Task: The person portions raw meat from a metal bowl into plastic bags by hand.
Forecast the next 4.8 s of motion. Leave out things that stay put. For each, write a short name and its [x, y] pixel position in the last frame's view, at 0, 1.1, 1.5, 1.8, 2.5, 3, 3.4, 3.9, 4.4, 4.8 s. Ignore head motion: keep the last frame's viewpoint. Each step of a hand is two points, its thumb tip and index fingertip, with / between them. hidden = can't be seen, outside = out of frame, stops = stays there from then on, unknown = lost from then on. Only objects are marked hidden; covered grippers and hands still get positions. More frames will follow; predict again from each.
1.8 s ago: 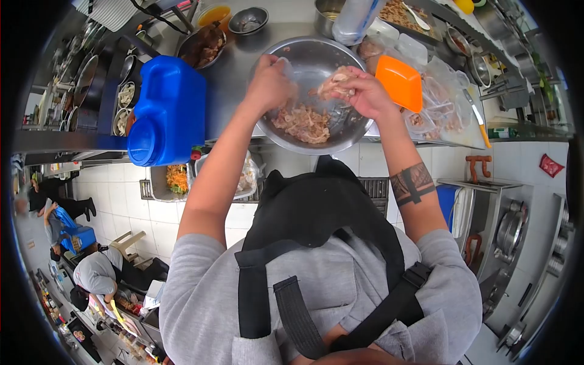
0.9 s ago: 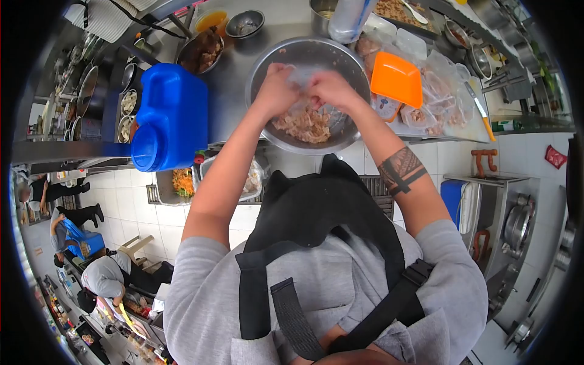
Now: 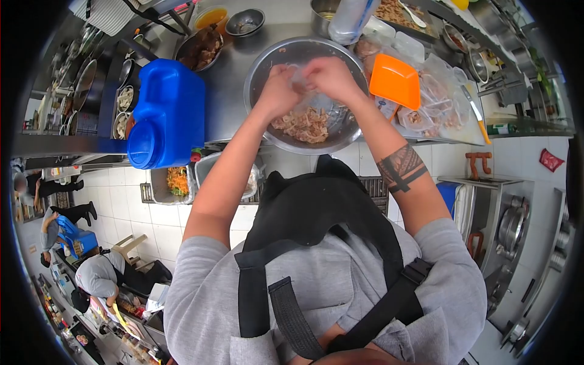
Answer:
clear plastic bag: [300, 82] [344, 70] [430, 73] [440, 89] [452, 91] [457, 88] [451, 86] [507, 109] [474, 100] [479, 102]
left hand: [298, 97]/[294, 69] [326, 75]/[329, 43] [402, 67]/[404, 48] [407, 74]/[409, 56] [425, 67]/[427, 56] [400, 60]/[404, 45] [407, 62]/[412, 47] [470, 69]/[475, 55] [369, 5]/outside outside
right hand: [309, 77]/[306, 77] [348, 63]/[353, 60] [380, 102]/[382, 102] [316, 128]/[313, 121] [325, 117]/[318, 107] [443, 76]/[437, 65] [436, 70]/[436, 70] [496, 76]/[495, 72] [481, 94]/[479, 93] [467, 99]/[464, 95]

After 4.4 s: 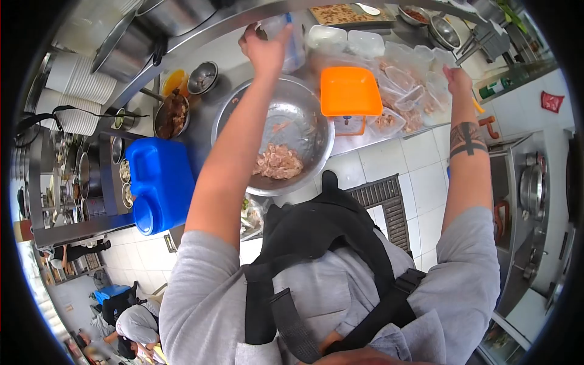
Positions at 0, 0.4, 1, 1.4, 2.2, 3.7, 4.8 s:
clear plastic bag: hidden hidden hidden hidden hidden [209, 69] [231, 136]
left hand: [286, 28]/[257, 26] [269, 11]/[251, 3] [251, 9]/[249, 9] [230, 15]/[237, 6] [251, 20]/[249, 10] [181, 76]/[189, 65] [218, 140]/[221, 133]
right hand: [454, 65]/[451, 65] [436, 79]/[432, 75] [378, 116]/[374, 115] [351, 130]/[349, 133] [308, 60]/[304, 57] [303, 45]/[305, 50] [243, 123]/[243, 124]

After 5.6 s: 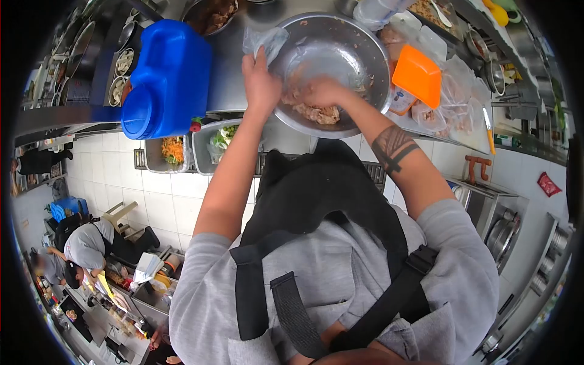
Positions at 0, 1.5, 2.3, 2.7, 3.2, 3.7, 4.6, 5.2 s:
clear plastic bag: [264, 43] [327, 64] [321, 64] [326, 58] [332, 58] [332, 61] [431, 53] [437, 79]
handful of raw meat: [316, 108] [342, 71] [325, 68] hidden hidden hidden hidden hidden
left hand: [268, 74]/[262, 47] [336, 79]/[332, 54] [328, 70]/[311, 47] [332, 71]/[316, 50] [328, 66]/[324, 44] [334, 67]/[322, 45] [429, 52]/[430, 33] [435, 72]/[436, 59]
right hand: [302, 99]/[309, 87] [351, 65]/[343, 69] [370, 47]/[362, 34] [339, 54]/[339, 47] [342, 49]/[336, 35] [342, 65]/[341, 60] [349, 94]/[350, 87] [310, 101]/[308, 89]

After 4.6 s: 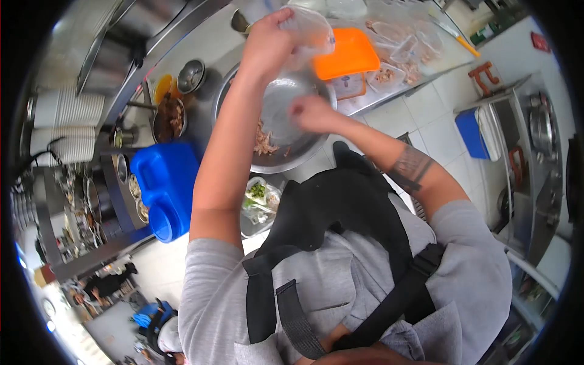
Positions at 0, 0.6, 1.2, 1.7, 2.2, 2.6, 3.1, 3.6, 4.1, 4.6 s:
clear plastic bag: [306, 38] [338, 45] [338, 40] [340, 47] [342, 41] [342, 37] [340, 32] [335, 36] stops
small piece of raw meat: hidden hidden hidden hidden hidden [267, 144] [296, 115] [325, 38] hidden hidden
left hand: [302, 40]/[298, 19] [343, 40]/[338, 26] [348, 39]/[339, 25] [341, 34]/[331, 38] [328, 13]/[327, 32] [317, 23]/[316, 33] [308, 29]/[310, 29] [308, 32]/[313, 21] [235, 106]/[234, 93] [283, 176]/[288, 164]
right hand: [292, 120]/[291, 112] [274, 143]/[268, 133] [267, 149]/[254, 143] [293, 116]/[280, 110] [261, 143]/[257, 140] [272, 134]/[267, 133] [294, 110]/[293, 108] [314, 22]/[322, 15] [271, 149]/[271, 143] [295, 102]/[293, 97]

